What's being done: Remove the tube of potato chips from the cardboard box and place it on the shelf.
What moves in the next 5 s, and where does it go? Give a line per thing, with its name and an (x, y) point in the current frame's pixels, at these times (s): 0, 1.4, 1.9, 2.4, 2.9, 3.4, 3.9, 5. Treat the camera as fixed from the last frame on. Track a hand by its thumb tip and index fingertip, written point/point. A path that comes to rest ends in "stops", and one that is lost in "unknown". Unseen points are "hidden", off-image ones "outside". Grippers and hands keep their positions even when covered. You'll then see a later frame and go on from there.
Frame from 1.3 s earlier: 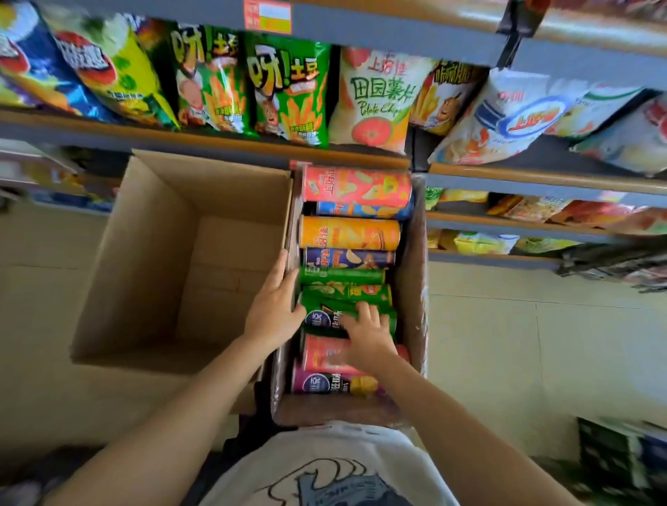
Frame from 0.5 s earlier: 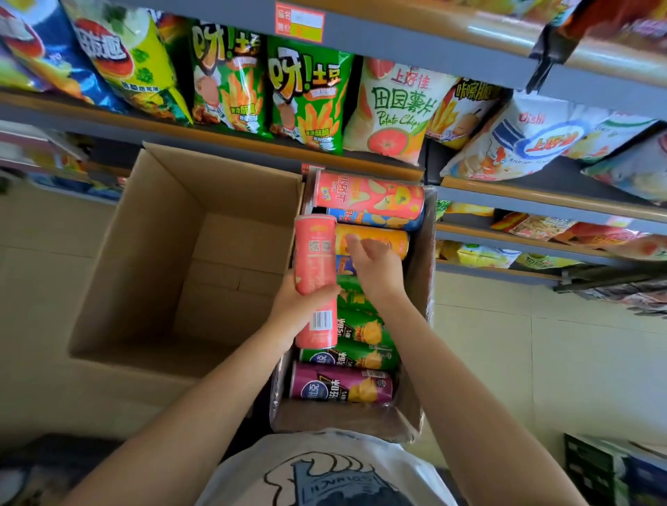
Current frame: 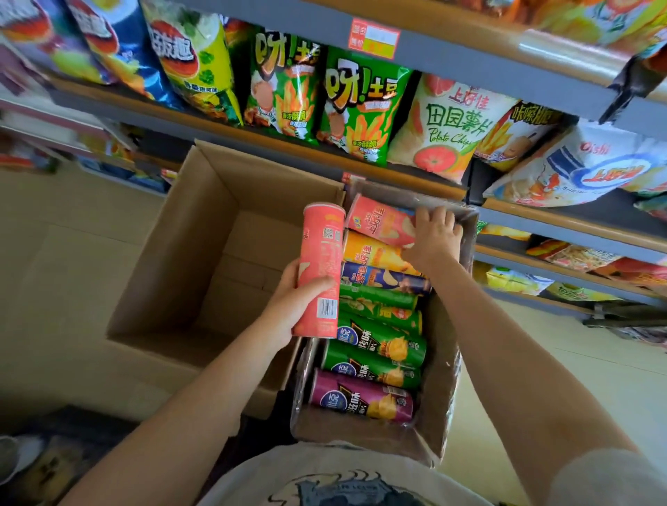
coral pink Oishi chip tube: (390, 223) hidden hidden hidden outside stops
green Copico chip tube: (380, 339) (380, 339) (380, 339) (380, 339) (380, 339) (380, 339) (380, 339) (338, 352)

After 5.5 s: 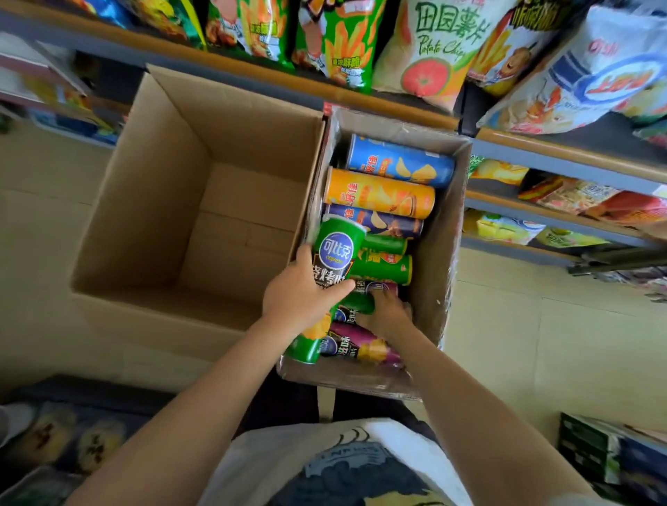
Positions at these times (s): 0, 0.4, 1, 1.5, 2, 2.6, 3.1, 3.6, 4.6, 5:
green Copico chip tube: (324, 289) (317, 278) outside hidden hidden hidden hidden hidden hidden hidden
green Copico chip tube: (356, 302) (369, 311) outside hidden hidden hidden hidden hidden hidden hidden
magenta Copico chip tube: (356, 344) (356, 344) (356, 344) (356, 344) (356, 344) (356, 344) (356, 344) (356, 344) (353, 280) (310, 263)
left hand: (352, 279)/(315, 248) (345, 264)/(314, 240) outside unknown
right hand: (355, 317)/(371, 294) (342, 309)/(369, 287) outside unknown

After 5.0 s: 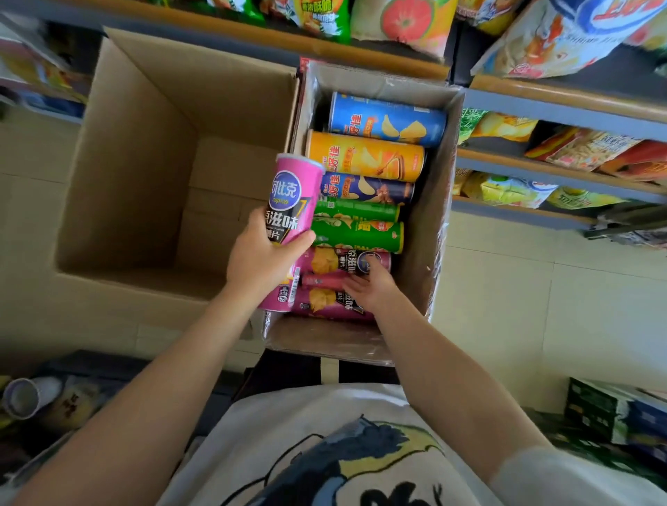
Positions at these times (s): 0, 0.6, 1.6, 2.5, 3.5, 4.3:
left hand: (312, 234)/(282, 216) (308, 234)/(284, 215) outside unknown
right hand: (358, 256)/(354, 270) (350, 242)/(344, 257) unknown

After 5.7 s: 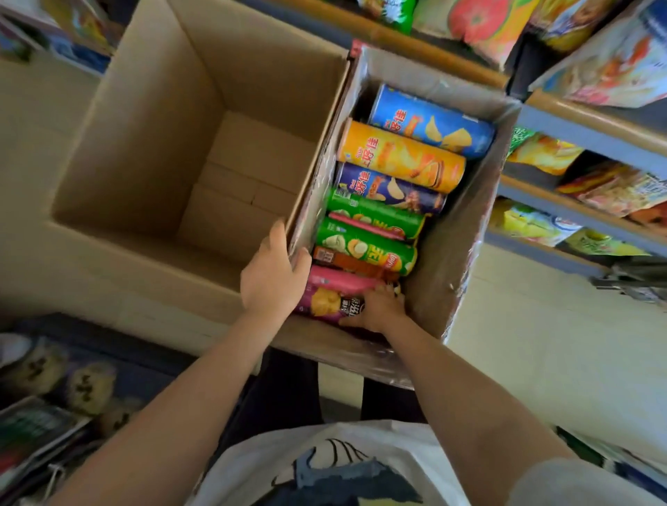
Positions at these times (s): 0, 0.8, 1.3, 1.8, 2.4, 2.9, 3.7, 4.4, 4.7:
magenta Copico chip tube: (339, 304) (408, 258) hidden hidden hidden hidden hidden hidden hidden
yellow Oishi chip tube: (401, 157) (401, 157) (401, 157) (401, 157) (401, 157) (398, 152) (366, 189) (347, 190) (346, 153)
light blue Oishi chip tube: (431, 123) (431, 123) (431, 123) (431, 123) (431, 123) (431, 123) (431, 123) (416, 120) (449, 81)
left hand: (300, 245)/(277, 217) (384, 284)/(392, 209) unknown
right hand: (337, 322)/(363, 288) (398, 253)/(390, 246) unknown

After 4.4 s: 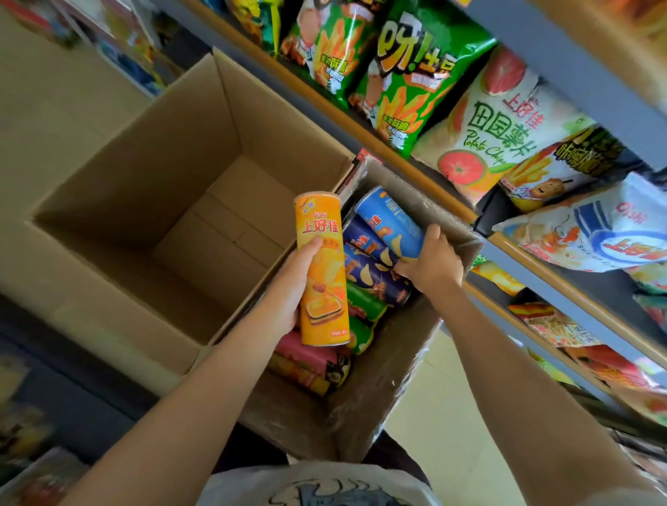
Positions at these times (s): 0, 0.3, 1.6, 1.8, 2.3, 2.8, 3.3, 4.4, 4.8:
yellow Oishi chip tube: (322, 269) (327, 242) hidden hidden hidden hidden hidden hidden hidden
light blue Oishi chip tube: (396, 226) (416, 231) hidden hidden hidden hidden hidden hidden hidden
left hand: (321, 236)/(329, 249) (325, 202)/(337, 226) unknown
right hand: (396, 266)/(426, 240) (439, 233)/(401, 231) unknown

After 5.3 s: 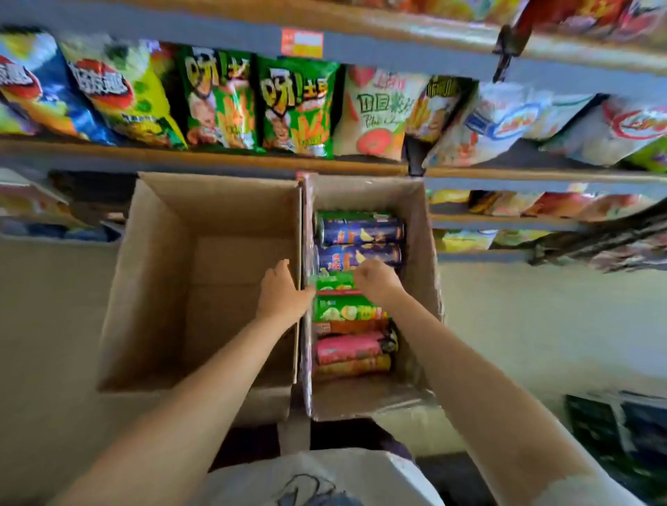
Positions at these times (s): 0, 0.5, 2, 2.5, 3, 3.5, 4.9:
navy blue Oishi chip tube: (359, 257) (355, 257) (344, 263) outside outside outside hidden
navy blue Oishi chip tube: (361, 232) (361, 232) (396, 230) outside hidden outside hidden
left hand: (313, 285)/(286, 262) (308, 292)/(293, 295) (334, 239)/(350, 248) outside outside outside outside
right hand: (360, 272)/(359, 280) (368, 277)/(369, 244) (400, 230)/(407, 262) outside unknown

